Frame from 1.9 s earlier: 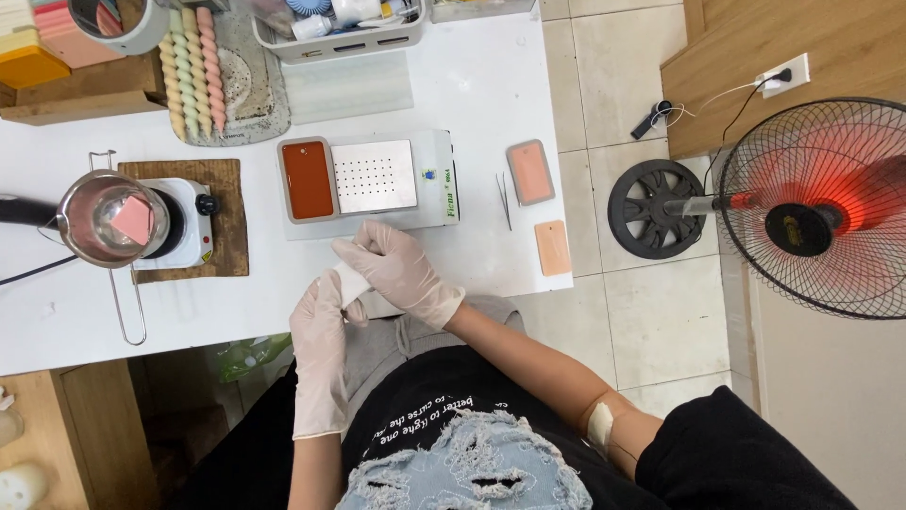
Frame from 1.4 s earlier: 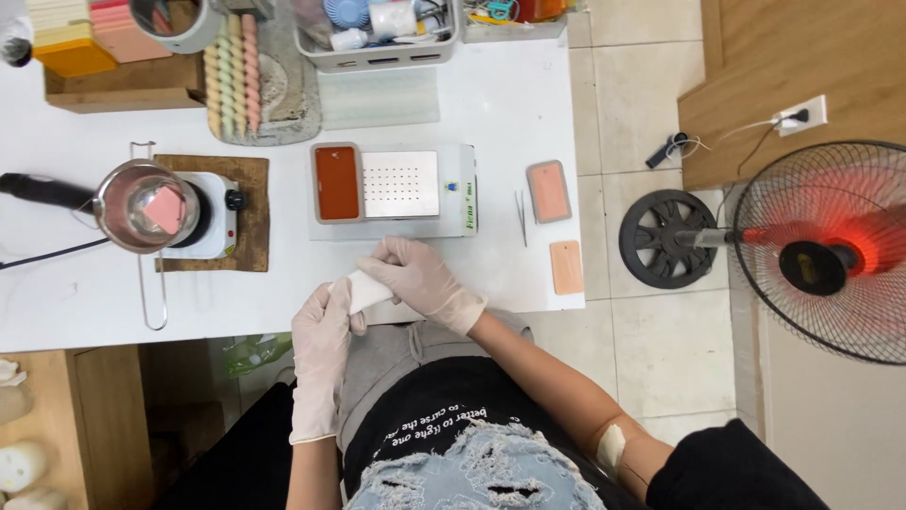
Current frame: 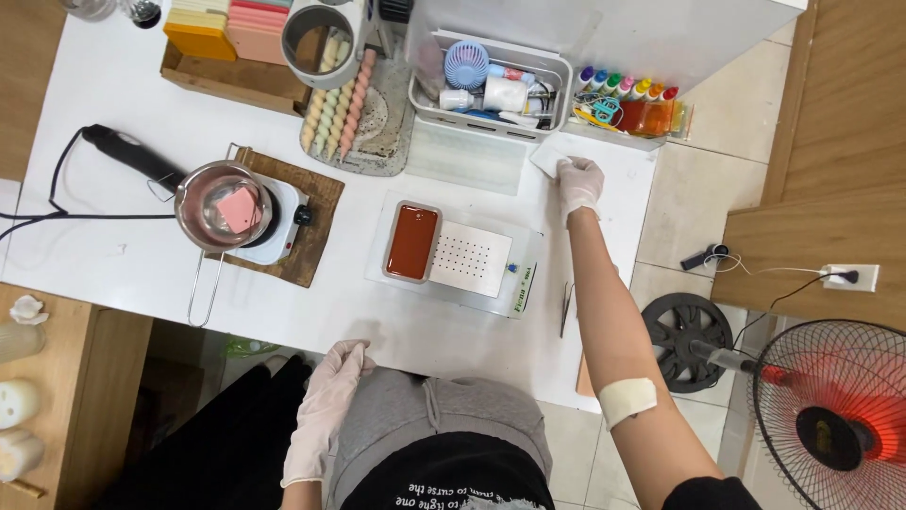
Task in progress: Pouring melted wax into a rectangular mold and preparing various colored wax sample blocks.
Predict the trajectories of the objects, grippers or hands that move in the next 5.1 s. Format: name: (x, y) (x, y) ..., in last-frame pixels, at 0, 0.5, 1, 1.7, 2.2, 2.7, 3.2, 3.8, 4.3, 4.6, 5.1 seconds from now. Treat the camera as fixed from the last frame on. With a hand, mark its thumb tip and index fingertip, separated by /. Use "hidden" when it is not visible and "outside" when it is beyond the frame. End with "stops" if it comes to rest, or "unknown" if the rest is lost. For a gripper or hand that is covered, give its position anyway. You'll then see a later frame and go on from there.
peach wax tablet: (585, 377) (585, 377) (585, 377) (585, 377) (607, 381) (602, 364) (614, 356) (642, 365) (615, 398) (481, 388) (360, 334)
left hand: (360, 348)/(370, 348) (375, 344)/(383, 345) (382, 344)/(391, 344) (396, 356)/(403, 354) (412, 382)/(414, 376) (414, 399)/(414, 389) (429, 406)/(428, 396) (424, 419)/(424, 402) (468, 420)/(471, 404) (428, 369)/(477, 336) (362, 315)/(380, 293)
right hand: (562, 159)/(565, 159) (542, 161)/(547, 159) (535, 160)/(543, 159) (660, 234)/(651, 230) (592, 377)/(637, 371) (575, 359)/(620, 361) (589, 346)/(636, 339) (653, 356)/(654, 345) (643, 383)/(598, 340) (471, 381)/(508, 326) (454, 317)/(461, 280)

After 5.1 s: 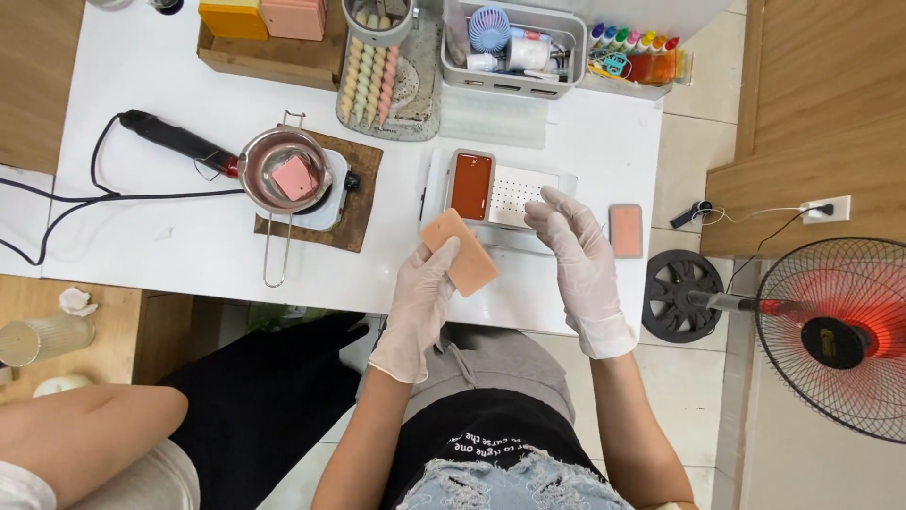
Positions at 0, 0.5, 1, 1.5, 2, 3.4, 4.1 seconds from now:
peach wax tablet: (460, 252) (443, 216) (517, 212) (546, 229) (571, 211) (626, 151) (609, 164)
left hand: (453, 240)/(458, 223) (441, 202)/(447, 186) (518, 166)/(533, 182) (586, 279)/(549, 168) (391, 386)/(399, 339) (544, 141)/(591, 142) (543, 140)/(603, 140)
right hand: (554, 219)/(547, 193) (488, 233)/(476, 218) (573, 194)/(504, 188) (595, 205)/(530, 180) (615, 194)/(574, 159) (639, 183)/(632, 84) (632, 188)/(601, 100)

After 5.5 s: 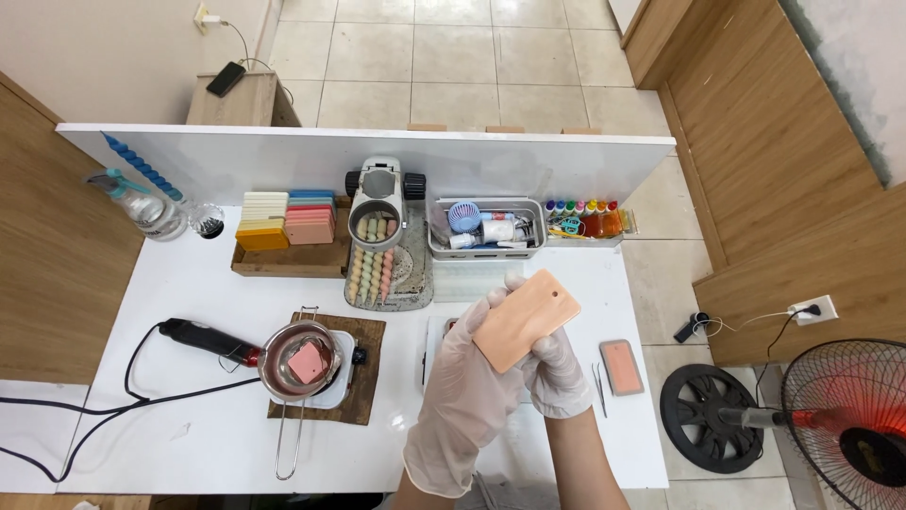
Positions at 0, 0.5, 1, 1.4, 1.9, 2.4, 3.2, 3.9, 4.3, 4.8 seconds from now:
peach wax tablet: (525, 320) (525, 319) (522, 303) (479, 330) (454, 339) (512, 357) (617, 392) outside (815, 495) (836, 504)
left hand: (472, 311)/(497, 302) (474, 310)/(498, 299) (484, 333)/(458, 283) (477, 335)/(479, 291) (454, 323)/(455, 306) (502, 331)/(516, 315) (541, 362)/(540, 318) (609, 459)/(602, 426) (607, 469)/(598, 441) (621, 459)/(616, 435)
right hand: (541, 344)/(513, 281) (542, 339)/(512, 279) (506, 322)/(522, 270) (466, 356)/(503, 275) (452, 377)/(474, 306) (497, 390)/(540, 331) (600, 393)/(632, 362) (784, 506)/outside (849, 504)/(801, 471) (854, 496)/(815, 478)

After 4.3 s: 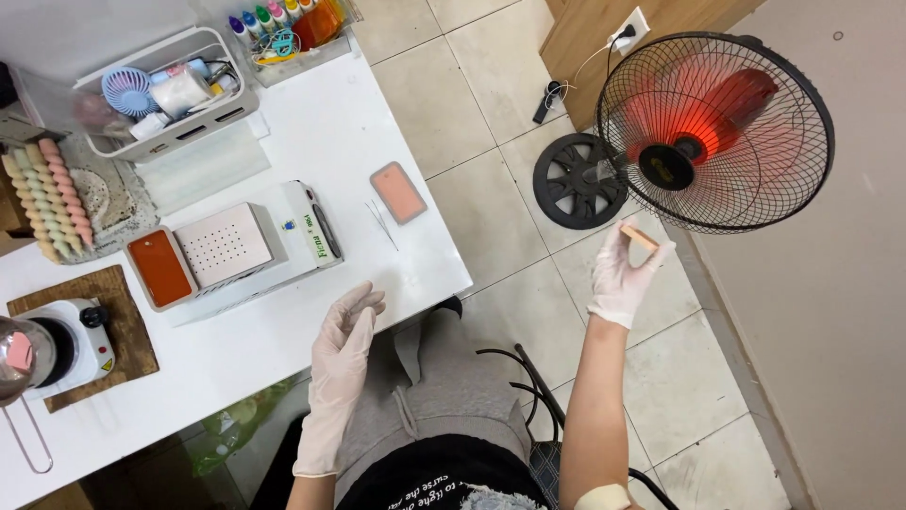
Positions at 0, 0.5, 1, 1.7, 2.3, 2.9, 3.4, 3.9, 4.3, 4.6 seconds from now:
peach wax tablet: (641, 241) (651, 243) (578, 296) (541, 264) (566, 232) (535, 236) (468, 238) (508, 310) (578, 265) (605, 259)
left hand: (370, 315)/(368, 289) (388, 299)/(392, 275) (381, 287)/(392, 270) (355, 284)/(369, 270) (348, 288)/(364, 274) (354, 294)/(372, 282) (350, 310)/(368, 301) (357, 315)/(374, 305) (374, 317)/(390, 311) (393, 309)/(407, 302)
right hand: (667, 237)/(631, 222) (661, 231)/(638, 225) (584, 279)/(577, 271) (539, 250)/(534, 245) (557, 224)/(546, 227) (529, 228)/(524, 226) (462, 230)/(460, 233) (504, 316)/(494, 301) (574, 260)/(565, 256) (599, 255)/(591, 246)

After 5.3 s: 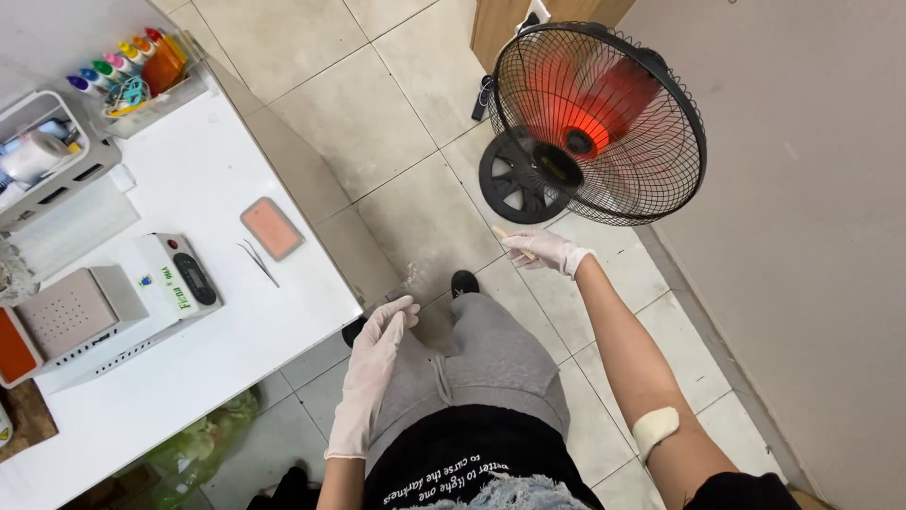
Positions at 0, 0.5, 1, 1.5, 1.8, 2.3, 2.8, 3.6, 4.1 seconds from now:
peach wax tablet: (512, 244) (567, 194) (561, 165) (530, 200) (519, 222) (454, 111) (342, 270) (294, 277) (286, 305)
left hand: (402, 318)/(412, 305) (412, 305)/(419, 292) (406, 299)/(412, 286) (403, 299)/(409, 287) (396, 303)/(397, 288) (374, 301)/(381, 284) (290, 318)/(303, 304) (240, 326)/(260, 309) (237, 335)/(259, 318)
right hand: (503, 241)/(504, 248) (562, 192)/(544, 200) (551, 173)/(537, 182) (528, 199)/(509, 211) (519, 221)/(510, 229) (579, 89)/(532, 75) (374, 267)/(401, 248) (367, 270)/(399, 236) (341, 232)/(355, 181)

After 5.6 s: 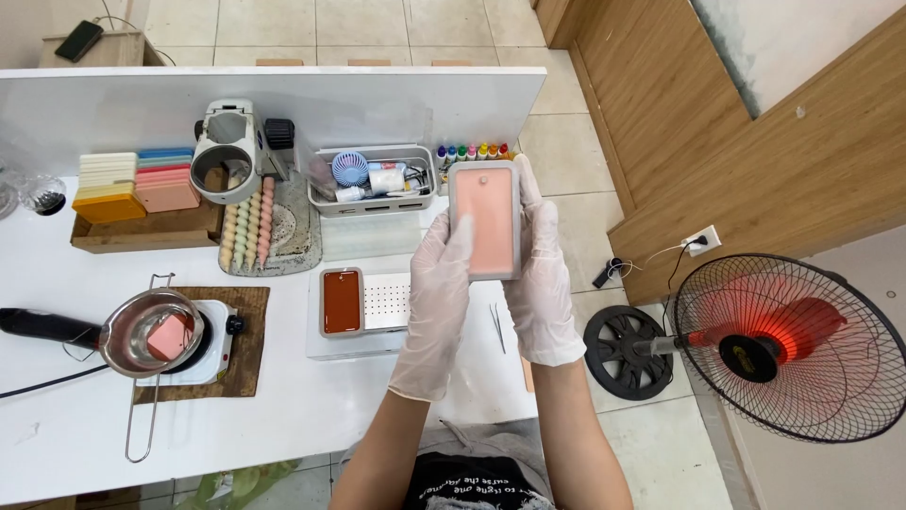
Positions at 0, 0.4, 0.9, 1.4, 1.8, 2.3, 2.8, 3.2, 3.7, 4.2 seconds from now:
gray mold with pink wax: (484, 220) (484, 217) (495, 235) (496, 244) (496, 246) (494, 245) (486, 243) (466, 234) (458, 232) (475, 249)
left hand: (465, 219)/(474, 197) (437, 218)/(469, 203) (441, 223)/(485, 212) (454, 236)/(474, 230) (452, 233)/(481, 230) (449, 233)/(470, 230) (442, 226)/(467, 222) (416, 229)/(446, 213) (416, 226)/(450, 208) (433, 228)/(468, 223)
right hand: (551, 201)/(518, 163) (569, 214)/(519, 169) (557, 218)/(526, 178) (538, 221)/(510, 205) (540, 224)/(512, 213) (544, 221)/(516, 211) (533, 221)/(507, 207) (524, 229)/(510, 227) (497, 235)/(501, 234) (521, 214)/(514, 199)

